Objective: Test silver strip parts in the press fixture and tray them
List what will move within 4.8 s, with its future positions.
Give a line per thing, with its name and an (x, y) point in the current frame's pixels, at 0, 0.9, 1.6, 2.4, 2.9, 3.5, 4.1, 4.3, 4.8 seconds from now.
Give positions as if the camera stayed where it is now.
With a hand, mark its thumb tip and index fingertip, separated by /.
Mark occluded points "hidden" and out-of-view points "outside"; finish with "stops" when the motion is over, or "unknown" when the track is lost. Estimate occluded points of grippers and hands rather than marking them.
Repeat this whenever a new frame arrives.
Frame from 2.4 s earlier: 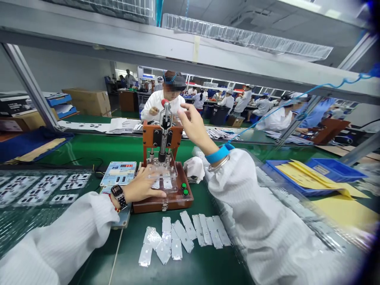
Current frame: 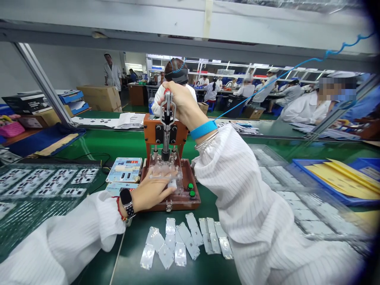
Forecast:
press lever with red handle: (167, 92) hidden hidden (169, 148) stops
silver strip: (149, 249) (149, 249) (149, 249) (149, 250) (148, 242) (152, 240) (155, 249) (150, 241) (151, 244)
silver strip: (163, 250) (163, 250) (163, 250) (163, 250) (163, 250) (156, 237) (156, 252) (150, 244) (151, 246)
left hand: (175, 190)/(179, 175) (125, 216)/(135, 177) (116, 211)/(125, 176) (152, 271)/(162, 228) (153, 251)/(153, 222) (159, 254)/(159, 221) (139, 245)/(162, 242) (130, 246)/(155, 236) (154, 265)/(155, 221)
right hand: (162, 83)/(162, 93) (163, 156)/(142, 150) (162, 158)/(146, 151) (175, 167)/(154, 165) (174, 166)/(153, 165) (171, 165)/(155, 166) (170, 166)/(154, 167) (172, 166)/(155, 167) (161, 165)/(153, 153)

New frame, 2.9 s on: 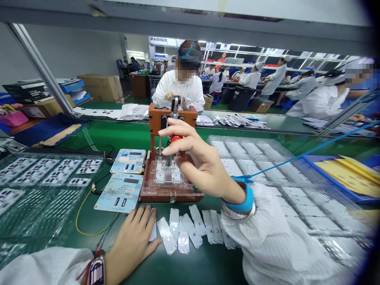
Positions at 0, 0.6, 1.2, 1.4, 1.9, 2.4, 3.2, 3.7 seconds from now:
press lever with red handle: (176, 142) (177, 141) (177, 142) (177, 141) (177, 142) (176, 141) (172, 92) (180, 79)
silver strip: (153, 230) (155, 229) (159, 238) (154, 230) (154, 233) (156, 237) (155, 236) (153, 245)
silver strip: (167, 236) (160, 226) (161, 241) (155, 233) (156, 234) (157, 239) (157, 238) (154, 247)
silver strip: (174, 223) (174, 215) stops
left hand: (157, 238)/(157, 212) (163, 241)/(163, 212) (145, 233)/(166, 231) (136, 234)/(160, 225) (158, 251)/(159, 212) (161, 259)/(165, 221) (160, 257)/(165, 221) (162, 265)/(163, 218)
right hand: (182, 158)/(160, 157) (180, 157)/(163, 159) (178, 158)/(161, 159) (180, 159)/(162, 159) (168, 157)/(160, 144) (164, 153)/(160, 132) (171, 49)/(167, 75) (203, 126)/(201, 126)

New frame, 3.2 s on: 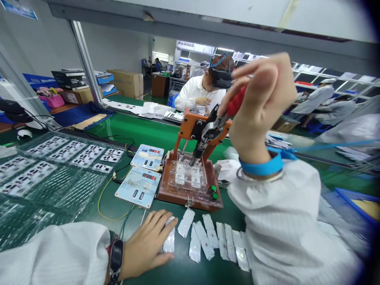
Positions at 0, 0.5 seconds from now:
press lever with red handle: (236, 101) (220, 86)
silver strip: (169, 236) (173, 245)
silver strip: (169, 238) (172, 247)
left hand: (169, 258)/(178, 223) (174, 267)/(181, 221)
right hand: (265, 63)/(234, 84) (235, 137)/(233, 137)

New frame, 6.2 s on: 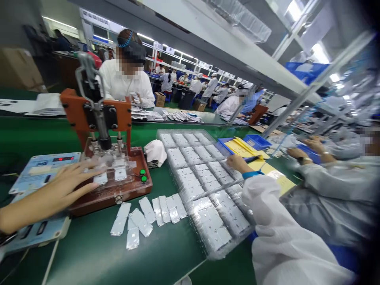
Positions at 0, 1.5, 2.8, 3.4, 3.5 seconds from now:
press lever with red handle: (93, 60) (138, 138) (153, 131) stops
right hand: (226, 161)/(227, 162) (78, 139)/(57, 150) (82, 143)/(65, 153) (82, 146)/(73, 156) (82, 147)/(73, 156)

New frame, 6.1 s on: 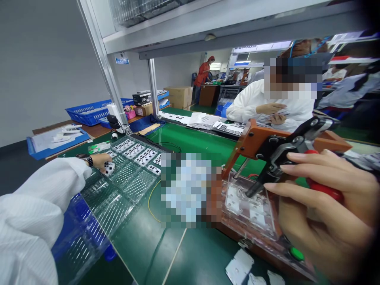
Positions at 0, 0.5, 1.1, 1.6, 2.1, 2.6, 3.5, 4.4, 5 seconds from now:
press lever with red handle: (323, 180) (332, 186) (342, 198) (350, 202) (319, 91) (330, 86) stops
silver strip: (109, 168) (129, 161) (157, 205) (202, 276) (201, 276) (195, 275) (194, 260) stops
silver strip: hidden hidden hidden (209, 280) (208, 278) (205, 271) (195, 223) (254, 210) (258, 212)
left hand: (116, 166)/(111, 165) (129, 166)/(128, 160) (206, 253)/(220, 236) outside/(226, 257) outside/(226, 259) outside/(217, 259) (186, 228)/(205, 216) (260, 224)/(257, 201) (264, 225)/(265, 204)
right hand: (275, 182)/(268, 190) (283, 184)/(270, 193) (295, 192)/(270, 196) (295, 186)/(288, 166) (354, 72)/(329, 80) (263, 219)/(247, 209) (236, 209)/(235, 191) outside outside

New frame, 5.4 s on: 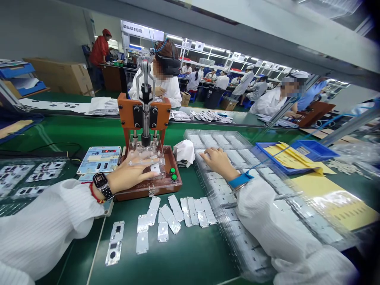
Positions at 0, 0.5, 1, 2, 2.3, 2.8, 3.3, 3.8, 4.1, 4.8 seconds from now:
press lever with red handle: (146, 60) (146, 60) (146, 60) (147, 29) (149, 137) (154, 126) stops
silver strip: (115, 243) (115, 243) (115, 243) (115, 243) (115, 243) (115, 243) (115, 243) (116, 250) (121, 240) (131, 240)
left hand: (157, 173)/(159, 161) (154, 175)/(153, 155) (141, 175)/(143, 161) (100, 193)/(106, 160) (100, 202)/(111, 168) (92, 200)/(102, 167) (92, 204)/(104, 169) (116, 264)/(132, 225) (118, 264)/(133, 226) (122, 263)/(128, 238)
right hand: (200, 154)/(204, 155) (199, 153)/(201, 154) (202, 149)/(202, 150) (129, 49)/(109, 0) (148, 137)/(123, 136) (215, 141)/(207, 140) (209, 157)/(202, 154) (206, 159)/(202, 158) stops

